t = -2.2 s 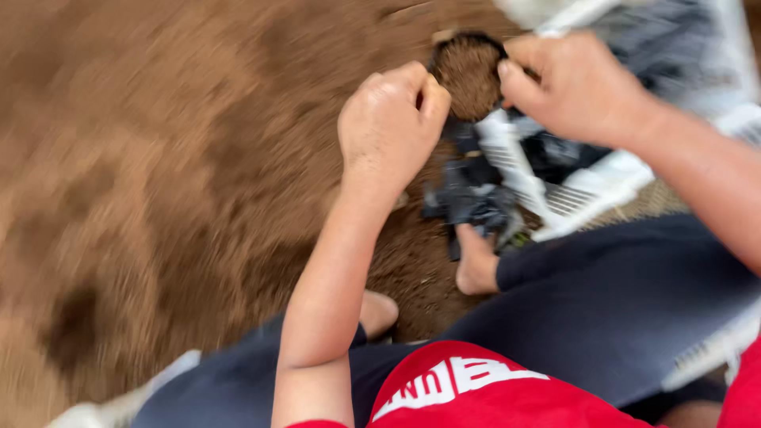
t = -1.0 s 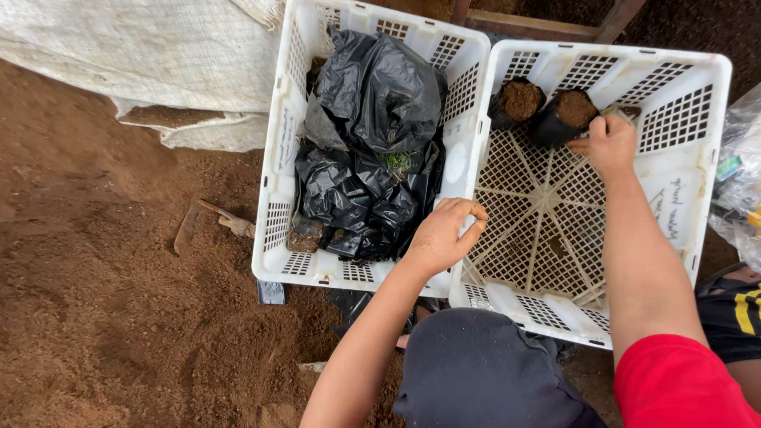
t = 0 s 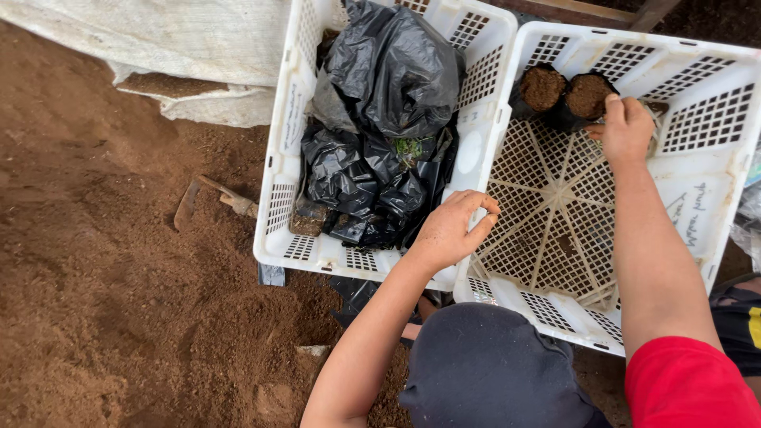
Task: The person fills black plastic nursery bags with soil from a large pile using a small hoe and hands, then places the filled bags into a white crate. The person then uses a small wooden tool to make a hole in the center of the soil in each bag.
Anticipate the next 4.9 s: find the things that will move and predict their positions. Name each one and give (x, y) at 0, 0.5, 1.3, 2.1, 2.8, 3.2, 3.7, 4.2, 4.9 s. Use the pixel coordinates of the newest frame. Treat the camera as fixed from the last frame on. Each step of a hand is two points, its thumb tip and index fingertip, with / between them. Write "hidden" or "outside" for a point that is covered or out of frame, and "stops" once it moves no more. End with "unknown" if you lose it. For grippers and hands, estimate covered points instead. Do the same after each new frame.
black plastic nursery bag: hidden hidden (245, 344) outside outside outside outside outside outside
left hand: (492, 220)/(492, 210) (346, 333)/(349, 321) outside outside outside outside outside outside outside
right hand: (613, 97)/(604, 112) (453, 139)/(461, 133) (253, 350)/(252, 340) outside outside outside outside outside outside

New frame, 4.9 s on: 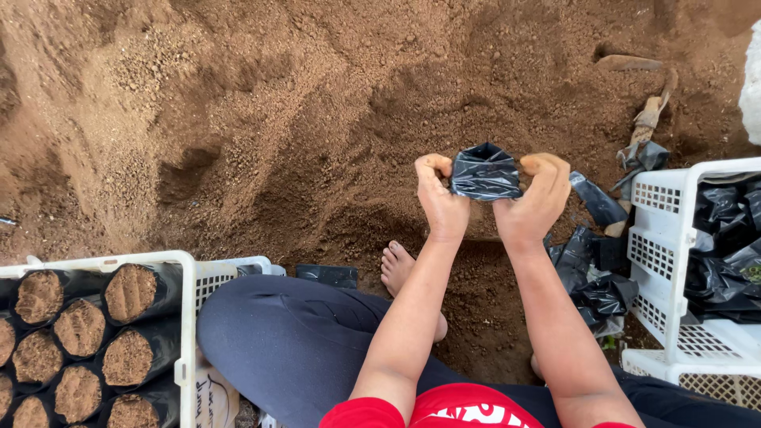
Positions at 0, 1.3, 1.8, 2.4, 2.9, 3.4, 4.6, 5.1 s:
black plastic nursery bag: (485, 174) (471, 172) (450, 122) (508, 116) (475, 212) (478, 215) (477, 210) (481, 217)
small hoe with wooden handle: (647, 120) (647, 120) (658, 83) (668, 68) outside outside outside outside
left hand: (467, 171)/(448, 163) (452, 167)/(451, 157) (425, 123)/(421, 113) (483, 104)/(476, 104) (459, 209)/(467, 197) (468, 225)/(470, 220) (461, 219)/(474, 210) (467, 231)/(479, 216)
right hand: (504, 168)/(523, 164) (561, 150)/(555, 156) (630, 116)/(665, 96) (643, 86)/(667, 83) outside outside outside outside

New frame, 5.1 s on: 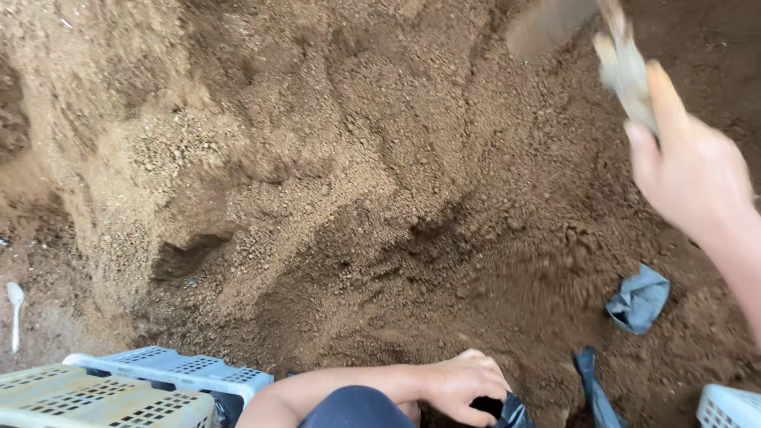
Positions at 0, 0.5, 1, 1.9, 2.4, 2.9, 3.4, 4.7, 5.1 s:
black plastic nursery bag: (507, 413) (507, 401) (290, 166) (391, 107) (360, 98) (494, 210) (489, 257) (535, 280) (516, 274)
small hoe with wooden handle: (630, 83) (506, 151) (549, 70) (616, 75) (516, 129) outside (744, 207) (707, 369) (707, 369)
left hand: (487, 424)/(505, 409) (489, 398)/(503, 392) (315, 197)/(263, 182) (397, 146)/(385, 118) (380, 132)/(352, 120) (460, 209)/(468, 190) (460, 254)/(475, 235) (518, 270)/(538, 261) (501, 272)/(504, 247)
right hand: (627, 131)/(650, 71) (523, 176)/(523, 133) (560, 120)/(573, 62) (625, 127)/(647, 60) (528, 164)/(535, 122) outside (714, 232)/outside (579, 282)/(564, 286) (625, 290)/(592, 265)

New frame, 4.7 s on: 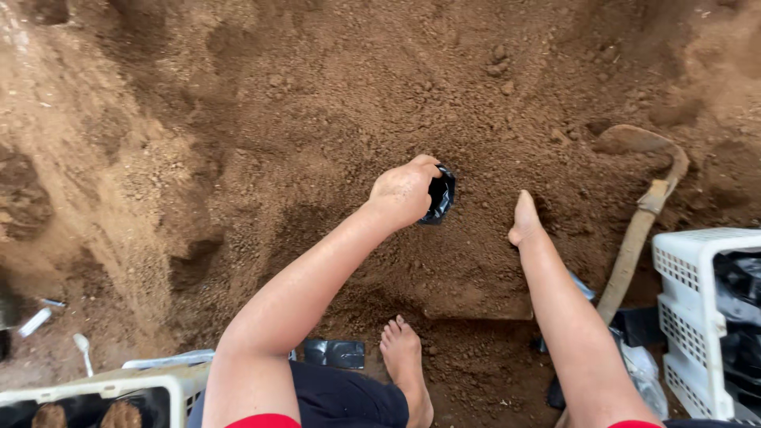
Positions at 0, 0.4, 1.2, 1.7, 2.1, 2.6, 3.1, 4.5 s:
black plastic nursery bag: (438, 195) (434, 194) (462, 202) (440, 248) (444, 260) (455, 268) (474, 269) (483, 261)
left hand: (417, 191)/(436, 178) (416, 201)/(414, 179) (435, 222)/(441, 181) (411, 253)/(435, 234) (410, 271)/(436, 255) (421, 264)/(438, 246) (452, 275)/(467, 261) (418, 251)/(455, 248)
right hand: (526, 190)/(522, 200) (541, 177)/(512, 167) (465, 212)/(470, 166) (456, 288)/(461, 279) (425, 327)/(413, 304) (484, 231)/(501, 205) (520, 212)/(515, 221) (462, 279)/(468, 269)

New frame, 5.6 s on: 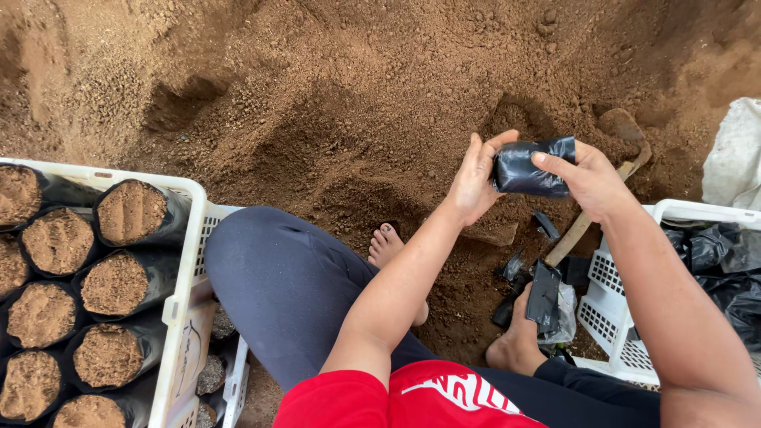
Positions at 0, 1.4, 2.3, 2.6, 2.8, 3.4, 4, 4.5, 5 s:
black plastic nursery bag: (533, 168) (534, 172) (518, 210) (474, 192) (483, 189) (483, 189) (474, 188) (474, 195) (471, 196)
left hand: (476, 131)/(517, 131) (488, 148)/(523, 137) (462, 172)/(467, 153) (458, 125)/(452, 134) (454, 101)/(439, 81) (526, 156)/(521, 153) (462, 180)/(453, 173) (452, 185)/(477, 165) (460, 185)/(495, 167)
right hand: (539, 158)/(540, 158) (536, 182)/(530, 177) (535, 198)/(543, 208) (468, 220)/(481, 214) (551, 146)/(545, 148) (571, 145)/(551, 139) (536, 138)/(522, 148) (508, 207)/(499, 189) (493, 231)/(496, 234)

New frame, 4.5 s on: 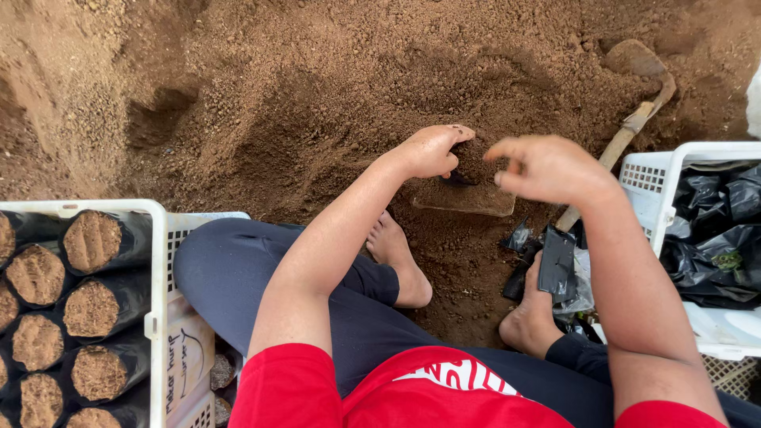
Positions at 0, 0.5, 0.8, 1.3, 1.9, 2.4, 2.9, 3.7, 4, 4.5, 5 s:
left hand: (444, 158)/(471, 130) (451, 158)/(487, 130) (449, 158)/(481, 133) (460, 151)/(471, 128) (464, 142)/(470, 131) (491, 154)/(496, 153) (456, 160)/(439, 163) (443, 169)/(435, 183) (429, 149)/(432, 159) (461, 184)/(470, 176) (434, 160)/(444, 136)
right hand: (501, 177)/(491, 157) (498, 201)/(503, 202) (480, 199)/(470, 168) (489, 203)/(477, 162) (490, 199)/(475, 156) (494, 197)/(495, 180) (485, 162)/(500, 174) (489, 169)/(497, 187) (533, 123)/(535, 144) (526, 105)/(507, 107) (502, 139)/(487, 146)

